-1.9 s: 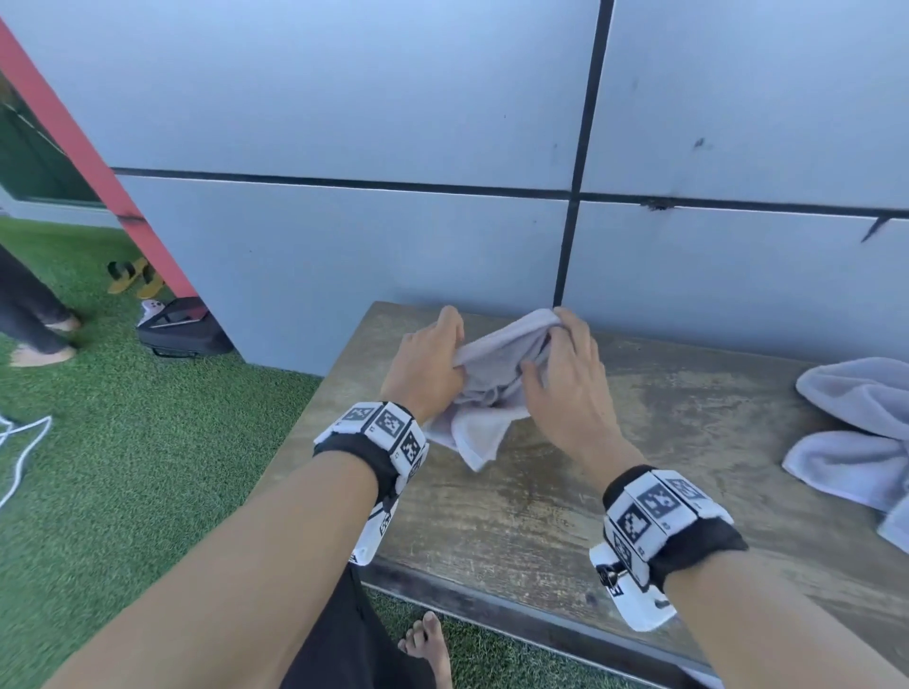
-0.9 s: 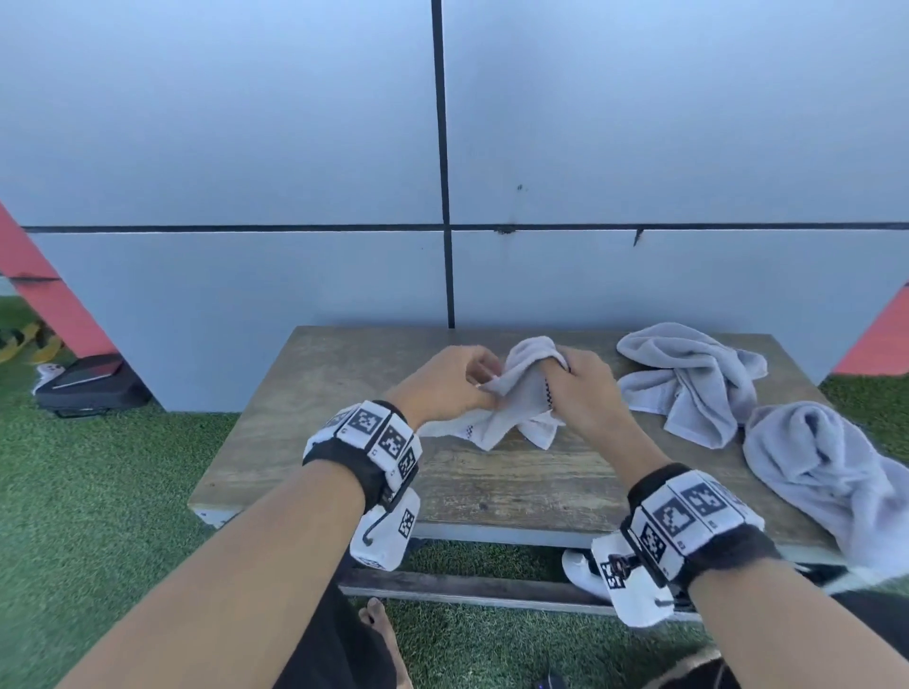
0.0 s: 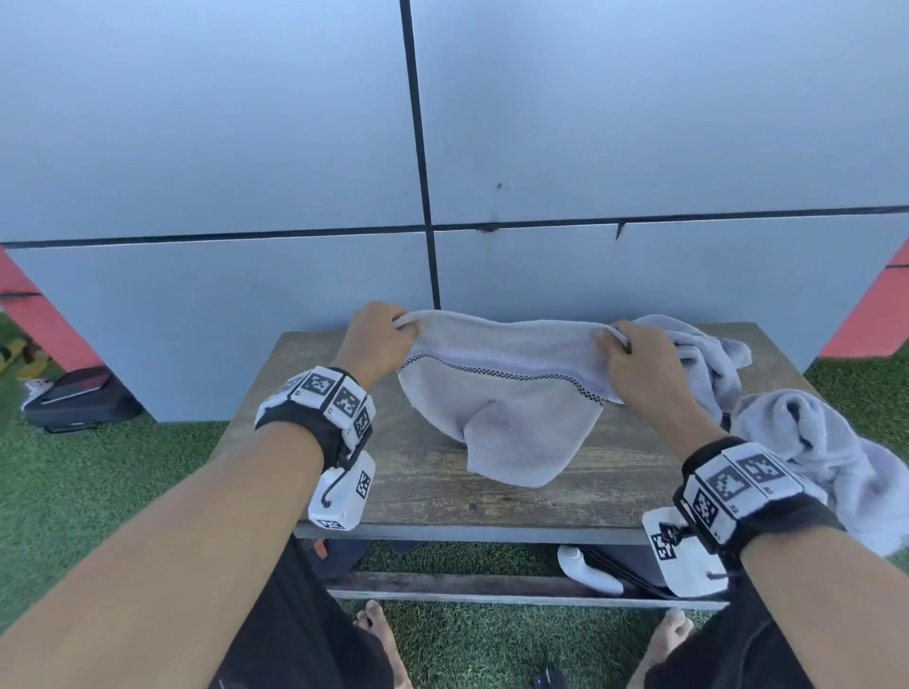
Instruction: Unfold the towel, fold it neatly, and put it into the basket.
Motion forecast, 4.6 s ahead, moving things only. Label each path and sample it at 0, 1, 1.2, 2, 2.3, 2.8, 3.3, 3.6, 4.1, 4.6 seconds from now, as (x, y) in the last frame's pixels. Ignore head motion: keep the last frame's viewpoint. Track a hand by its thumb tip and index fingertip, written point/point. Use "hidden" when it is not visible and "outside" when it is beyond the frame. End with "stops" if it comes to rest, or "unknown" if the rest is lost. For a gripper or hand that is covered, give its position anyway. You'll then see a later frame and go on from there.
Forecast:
light grey towel with checkered stripe: (507, 386) (492, 322) (487, 276) (470, 221) (472, 213) (471, 246) (476, 300) (474, 337) (477, 398) (479, 463)
left hand: (407, 325)/(396, 337) (478, 308)/(465, 324) (432, 242)/(426, 256) (393, 188)/(404, 179) (394, 166)/(408, 158) (396, 188)/(410, 189) (395, 289)/(383, 305) (387, 356)/(381, 368) (373, 403)/(366, 424) (372, 457)/(371, 470)
right hand: (605, 333)/(614, 361) (515, 303)/(531, 320) (540, 236)/(550, 249) (548, 182)/(534, 171) (552, 158)/(538, 143) (545, 182)/(532, 192) (558, 283)/(565, 298) (575, 341)/(574, 352) (593, 385)/(604, 409) (579, 447)/(589, 468)

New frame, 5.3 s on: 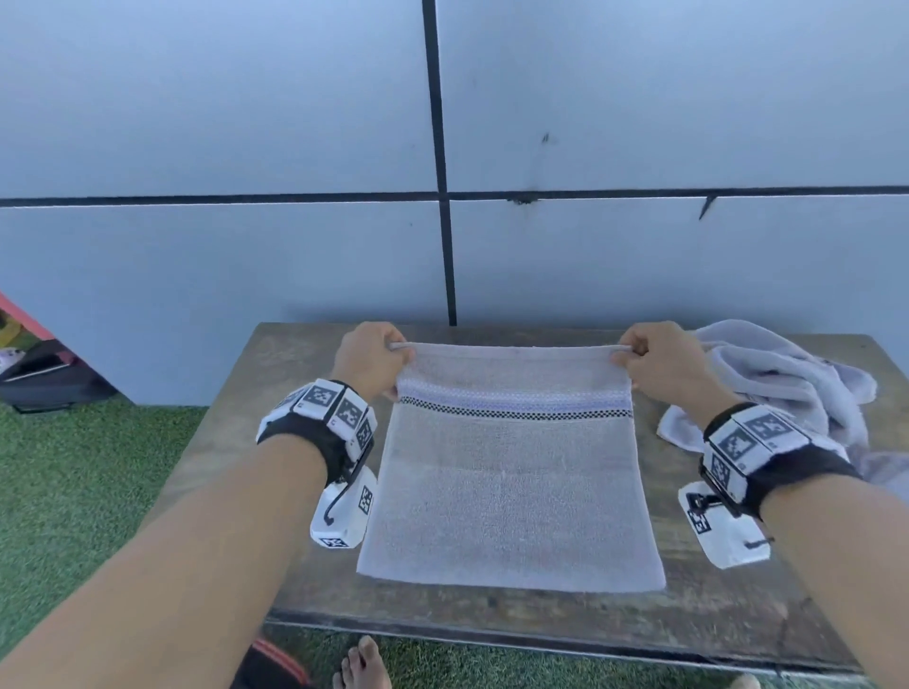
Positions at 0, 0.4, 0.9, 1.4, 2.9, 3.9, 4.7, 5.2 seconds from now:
light grey towel with checkered stripe: (511, 466) (511, 461) (514, 476) (512, 527) (521, 551) (528, 374) (509, 493) (506, 466)
left hand: (410, 349)/(407, 354) (421, 356)/(417, 362) (426, 384)/(414, 398) (406, 464)/(399, 483) (400, 464)/(388, 468) (369, 392)/(369, 396) (387, 448)/(387, 458) (395, 413)/(398, 426)
right hand: (617, 355)/(621, 365) (595, 359)/(596, 367) (601, 393)/(603, 401) (622, 477)/(620, 480) (642, 468)/(644, 488) (715, 406)/(705, 401) (628, 442)/(634, 446) (599, 410)/(599, 414)

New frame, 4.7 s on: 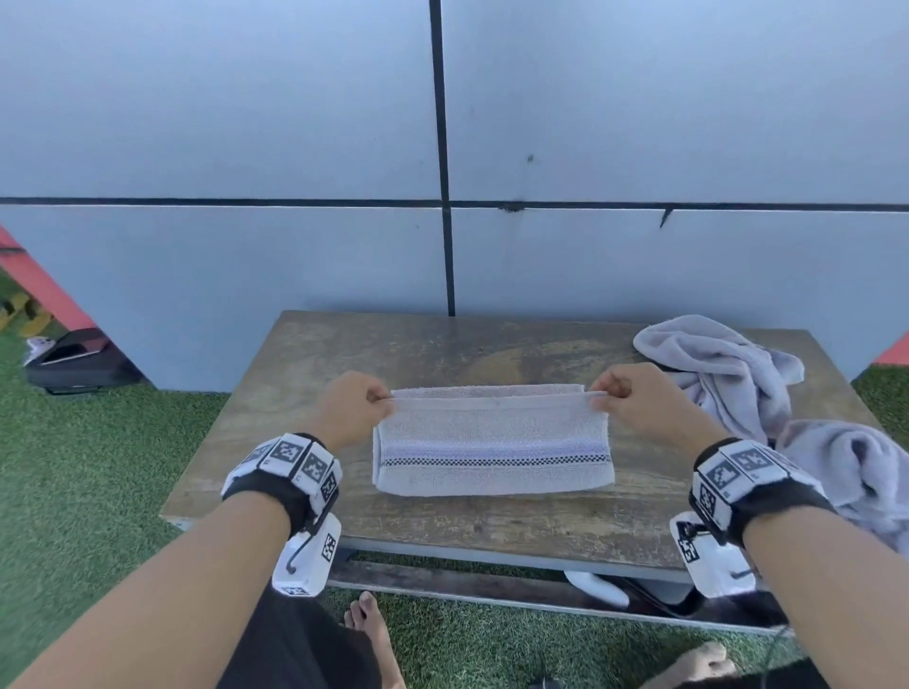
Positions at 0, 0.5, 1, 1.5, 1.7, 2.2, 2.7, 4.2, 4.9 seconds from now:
light grey towel with checkered stripe: (493, 440) (492, 428) (492, 452) (499, 439) (510, 362) (502, 440) (502, 445) (500, 439) (495, 456)
left hand: (394, 403)/(394, 412) (401, 382)/(403, 393) (398, 406)/(394, 421) (397, 384)/(399, 384) (395, 351)/(396, 345) (402, 464)/(382, 477) (391, 472)/(378, 473) (465, 433)/(450, 393) (439, 463)/(425, 484)
right hand: (590, 402)/(594, 404) (572, 384)/(572, 387) (577, 408)/(576, 411) (610, 396)/(601, 403) (641, 363)/(623, 355) (611, 464)/(626, 481) (608, 481)/(631, 490) (544, 431)/(556, 397) (557, 481)/(542, 437)

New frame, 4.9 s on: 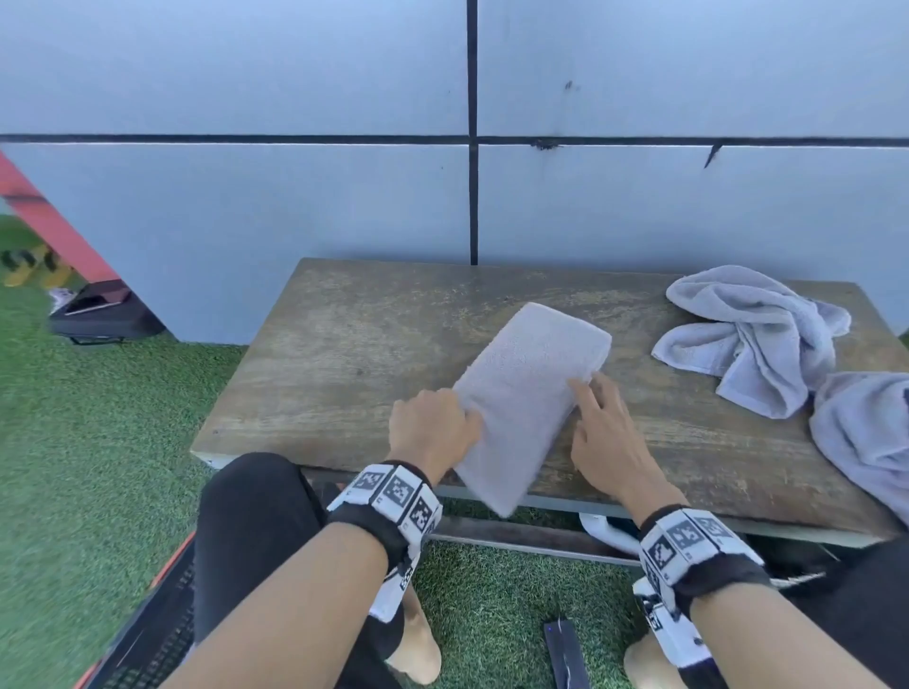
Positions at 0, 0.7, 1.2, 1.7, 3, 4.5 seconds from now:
light grey towel with checkered stripe: (523, 402) (533, 403) (506, 437) (500, 419) (545, 404) (521, 431)
left hand: (466, 406)/(452, 428) (484, 458)/(482, 454) (476, 421)/(459, 444) (456, 385)/(446, 407) (501, 420)/(495, 381) (493, 432)/(468, 419)
right hand: (585, 428)/(571, 385) (570, 490)/(547, 457) (545, 431)/(560, 459) (539, 388)/(549, 418) (520, 419)/(534, 380) (544, 433)/(581, 398)

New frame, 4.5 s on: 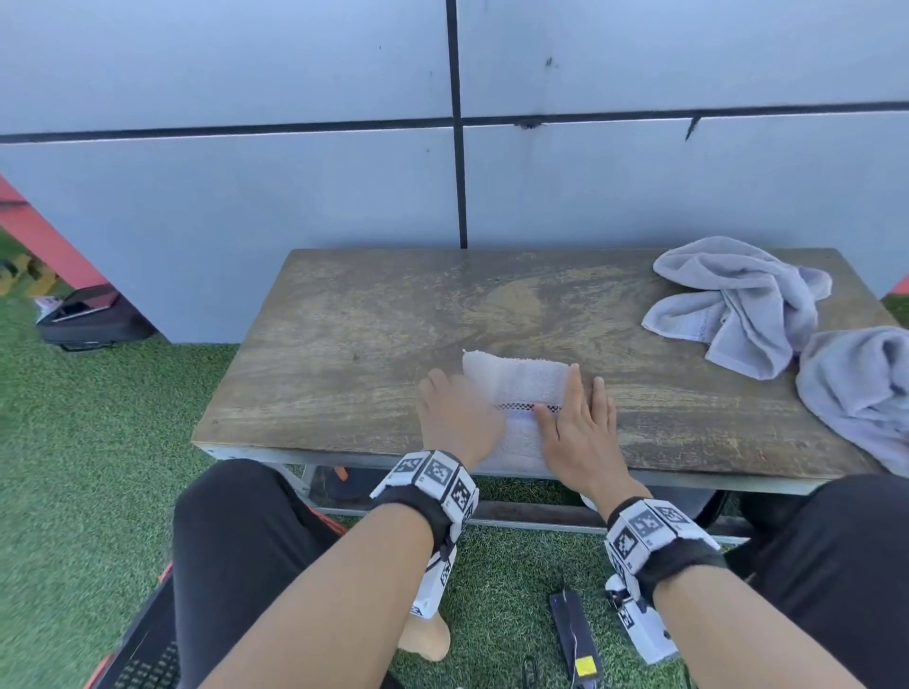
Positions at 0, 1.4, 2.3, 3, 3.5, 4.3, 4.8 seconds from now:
light grey towel with checkered stripe: (518, 405) (173, 673) outside (229, 685) (229, 685) hidden hidden
light grey towel with checkered stripe: (739, 303) (739, 303) (739, 303) (739, 303) (739, 303) (739, 303) (700, 303)
left hand: (491, 406)/(466, 395) outside/(133, 679) outside outside/(9, 507) (360, 287)/(371, 307) (681, 364)/(683, 339) (643, 340)/(632, 343)
right hand: (540, 404)/(576, 369) (173, 646)/(175, 633) (186, 675)/(201, 660) outside (410, 268)/(382, 269) (716, 361)/(716, 358) (696, 362)/(708, 359)

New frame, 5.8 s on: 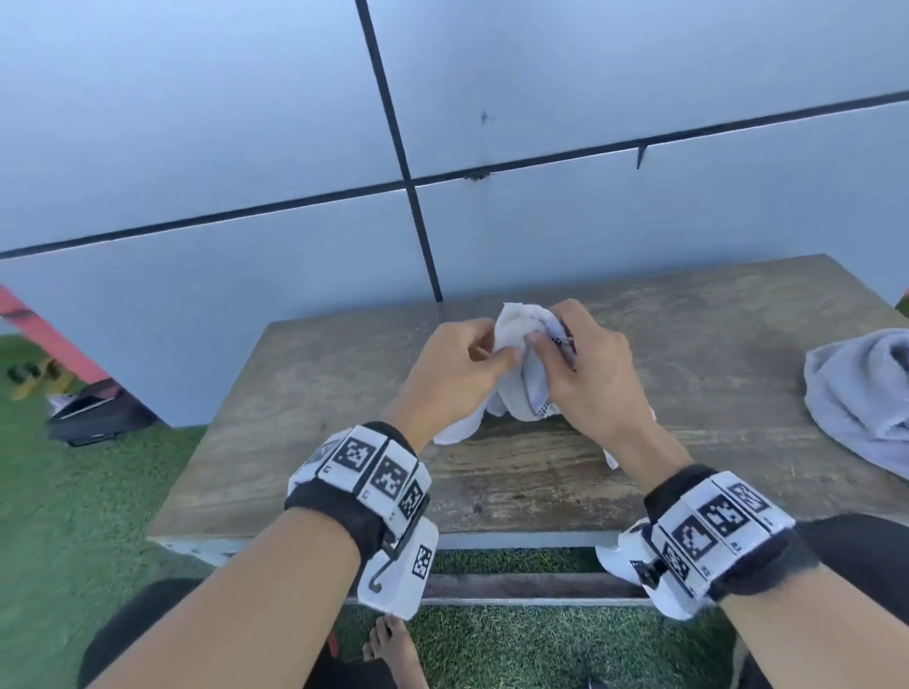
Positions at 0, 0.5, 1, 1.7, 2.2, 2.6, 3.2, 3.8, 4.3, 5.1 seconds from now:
light grey towel with checkered stripe: (523, 367) (542, 397) (565, 365) (551, 404) (552, 402) (537, 435) (525, 448) (485, 232) (480, 234) (486, 308)
left hand: (518, 348)/(515, 350) (523, 375)/(512, 370) (407, 353)/(419, 365) (463, 409)/(460, 416) (471, 383)/(451, 383) (486, 421)/(461, 433) (466, 447)/(438, 445) (395, 168)/(381, 183) (376, 172)/(371, 168) (347, 311)/(351, 321)
right hand: (539, 338)/(551, 346) (548, 345)/(558, 363) (671, 295)/(684, 330) (614, 364)/(626, 384) (634, 351)/(633, 368) (579, 411)/(590, 430) (564, 425)/(578, 447) (560, 135)/(565, 150) (564, 140)/(558, 152) (611, 275)/(616, 295)

